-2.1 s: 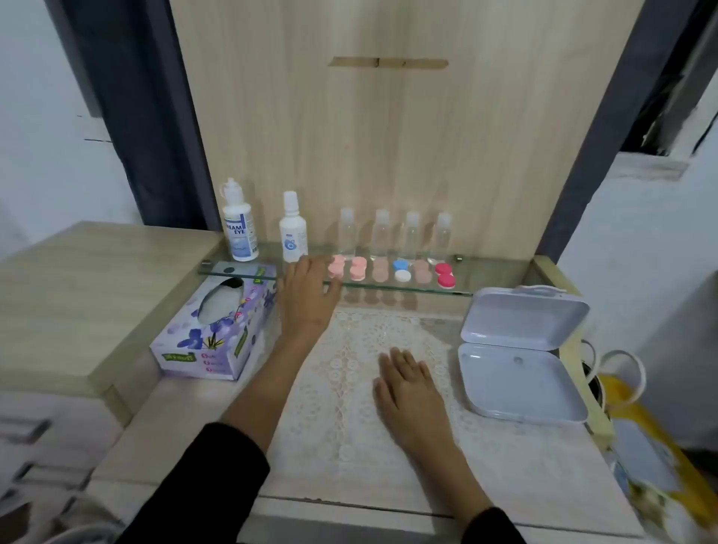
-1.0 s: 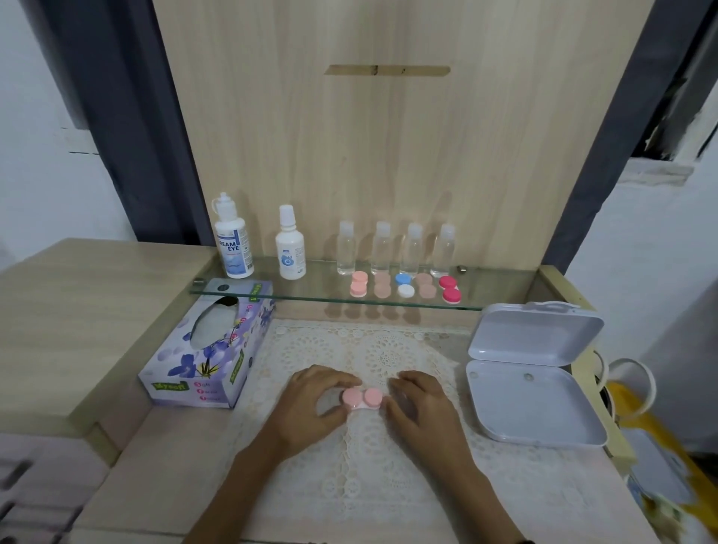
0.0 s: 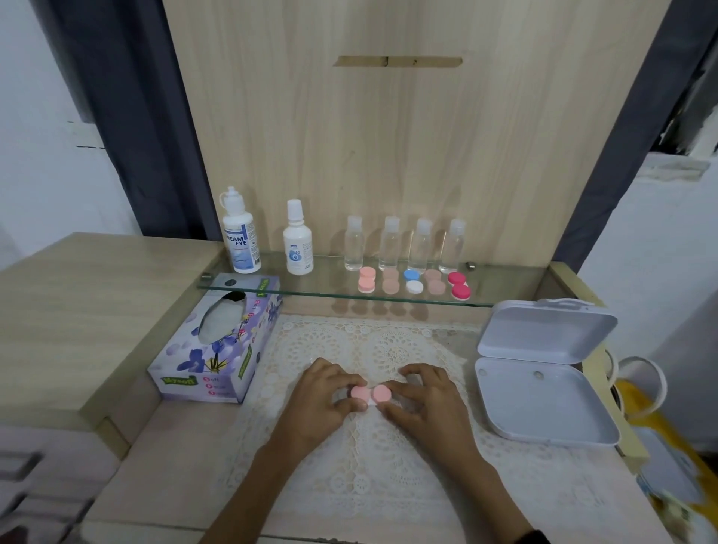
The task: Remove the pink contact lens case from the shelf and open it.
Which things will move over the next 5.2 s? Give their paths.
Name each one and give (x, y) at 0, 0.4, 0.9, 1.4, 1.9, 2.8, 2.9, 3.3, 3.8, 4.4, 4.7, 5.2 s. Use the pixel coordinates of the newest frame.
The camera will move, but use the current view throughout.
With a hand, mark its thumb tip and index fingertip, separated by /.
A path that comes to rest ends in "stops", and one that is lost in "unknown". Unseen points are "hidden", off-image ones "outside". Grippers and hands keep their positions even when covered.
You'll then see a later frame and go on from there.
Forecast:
pink lens case cap: (360, 394) (361, 392) (362, 391) (361, 391) (353, 354) stops
pink lens case cap: (381, 393) (382, 393) (382, 393) (381, 392) (381, 394) (382, 394) (381, 393) (381, 392) (381, 392) (381, 392) (381, 392) (385, 361)
left hand: (370, 404)/(367, 379) (375, 405)/(368, 376) (373, 402)/(368, 373) (359, 398)/(369, 376) (357, 361)/(355, 345) (365, 401)/(367, 383) stops
right hand: (382, 400)/(379, 382) (384, 400)/(381, 383) (381, 399)/(381, 382) (383, 399)/(381, 383) (382, 400)/(382, 380) (384, 398)/(381, 382) (381, 400)/(380, 382) (368, 403)/(380, 390) (373, 401)/(372, 386) (374, 399)/(374, 385) (369, 401)/(384, 383) (383, 365)/(380, 351)

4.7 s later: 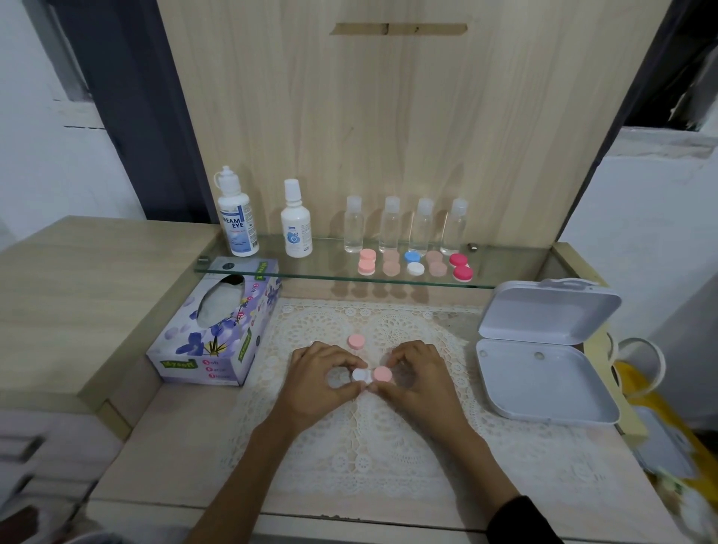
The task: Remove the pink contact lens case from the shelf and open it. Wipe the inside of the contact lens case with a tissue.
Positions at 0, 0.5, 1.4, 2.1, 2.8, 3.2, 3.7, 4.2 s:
white contact lens case base: (369, 377) (371, 377) (371, 376) (372, 373) (420, 355) (525, 355) (561, 375) (484, 337)
pink lens case cap: (381, 374) (386, 344) stops
left hand: (366, 381)/(368, 364) (365, 383)/(369, 367) (366, 382)/(359, 344) (358, 386)/(334, 341) (358, 385)/(340, 350) stops
right hand: (370, 382)/(384, 364) (384, 347)/(381, 334) (381, 382)/(376, 361) (382, 382)/(377, 360) (429, 369)/(430, 351) (532, 368)/(538, 353) (552, 376)/(548, 355) (492, 350)/(498, 341)

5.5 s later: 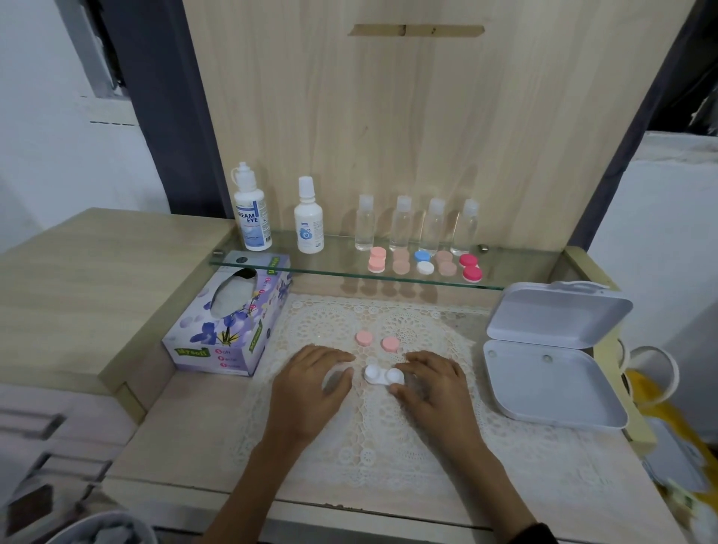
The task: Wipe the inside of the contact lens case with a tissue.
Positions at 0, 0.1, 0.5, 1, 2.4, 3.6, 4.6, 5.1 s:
white tissue: (233, 296) (233, 296) (240, 296) (246, 296) (250, 289) (329, 325) (378, 364) (385, 365)
left hand: (347, 366)/(350, 356) (342, 361)/(346, 351) (245, 283)/(254, 277) (239, 295)/(250, 296) (239, 293)/(243, 300) (330, 325)/(337, 324) (375, 373)/(378, 363) (377, 374)/(372, 370)
right hand: (393, 382)/(393, 365) (393, 382)/(392, 366) (394, 382)/(391, 366) (393, 382)/(391, 364) (396, 381)/(407, 350) (392, 384)/(391, 361) (392, 384)/(394, 365) (387, 381)/(388, 365)

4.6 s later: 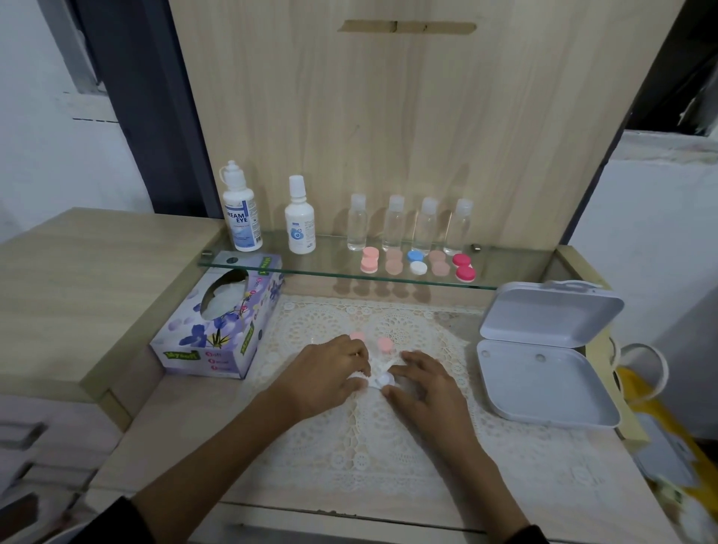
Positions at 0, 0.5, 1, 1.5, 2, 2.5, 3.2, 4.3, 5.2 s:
white tissue: (371, 366) (378, 367) (376, 368) (374, 369) (373, 370) (372, 369) (373, 367) (359, 377) (392, 365)
left hand: (368, 375)/(372, 365) (371, 377)/(365, 372) (366, 387)/(367, 378) (364, 383)/(363, 374) (363, 382)/(370, 366) (362, 381)/(364, 368) (363, 382)/(365, 370) (359, 368)/(368, 362) (381, 366)/(397, 358)
right hand: (386, 386)/(388, 366) (381, 383)/(381, 367) (379, 378)/(388, 389) (379, 385)/(379, 371) (380, 385)/(381, 367) (379, 384)/(380, 367) (380, 385)/(382, 370) (388, 375)/(378, 362) (379, 379)/(390, 385)

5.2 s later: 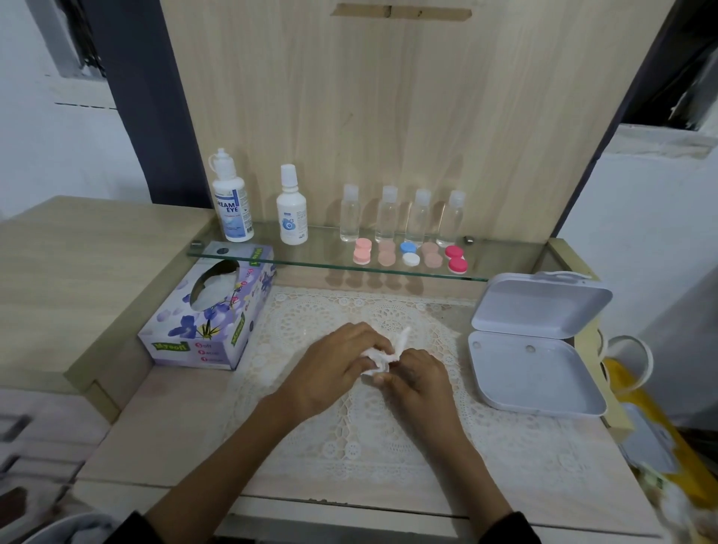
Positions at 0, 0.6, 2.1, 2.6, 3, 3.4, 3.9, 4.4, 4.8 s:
white contact lens case base: (372, 371) hidden (358, 370) (359, 372) (358, 371) (358, 371) (355, 370) (355, 370) (360, 363)
white tissue: (384, 356) (373, 360) (370, 363) (379, 360) (371, 362) (372, 363) (369, 367) (369, 365) (410, 361)
left hand: (373, 357)/(389, 349) (368, 366)/(374, 349) (366, 374)/(362, 364) (363, 376)/(363, 364) (365, 375)/(362, 363) (364, 376)/(361, 364) (357, 374)/(358, 361) (361, 375)/(362, 362) (358, 366)/(358, 352)
right hand: (371, 370)/(381, 375) (374, 364)/(380, 359) (374, 382)/(379, 380) (383, 363)/(380, 370) (375, 376)/(378, 376) (379, 381)/(376, 377) (370, 376)/(366, 376) (372, 378)/(372, 388) (413, 350)/(410, 349)

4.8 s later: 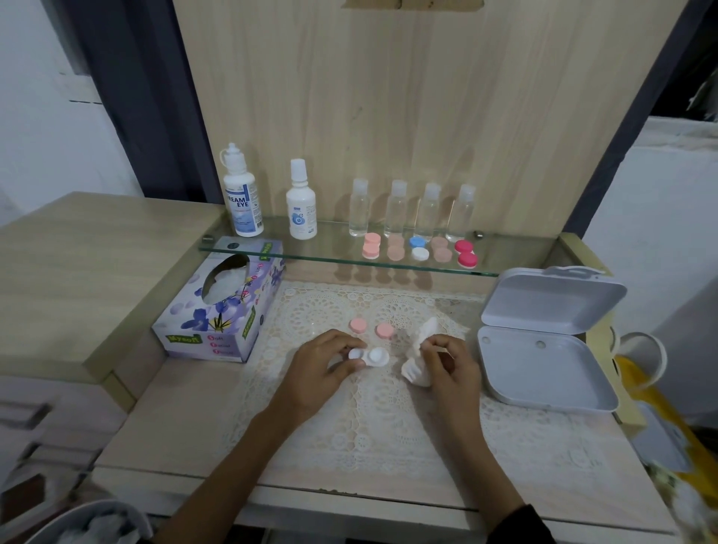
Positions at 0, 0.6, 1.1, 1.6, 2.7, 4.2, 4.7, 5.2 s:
white tissue: (420, 356) (379, 361) (399, 368) (363, 356) (366, 346) (387, 353) (403, 362) (389, 342)
left hand: (368, 360)/(367, 346) (364, 349)/(374, 355) (375, 376)/(379, 350) (375, 372)/(371, 359) (366, 363)/(363, 361) (366, 358)/(371, 336) (368, 362)/(378, 338) (362, 361)/(364, 336)
right hand: (422, 344)/(419, 343) (382, 369)/(381, 365) (398, 363)/(397, 360) (372, 369)/(365, 355) (371, 372)/(362, 345) (390, 362)/(386, 352) (394, 355)/(394, 369) (387, 355)/(384, 347)

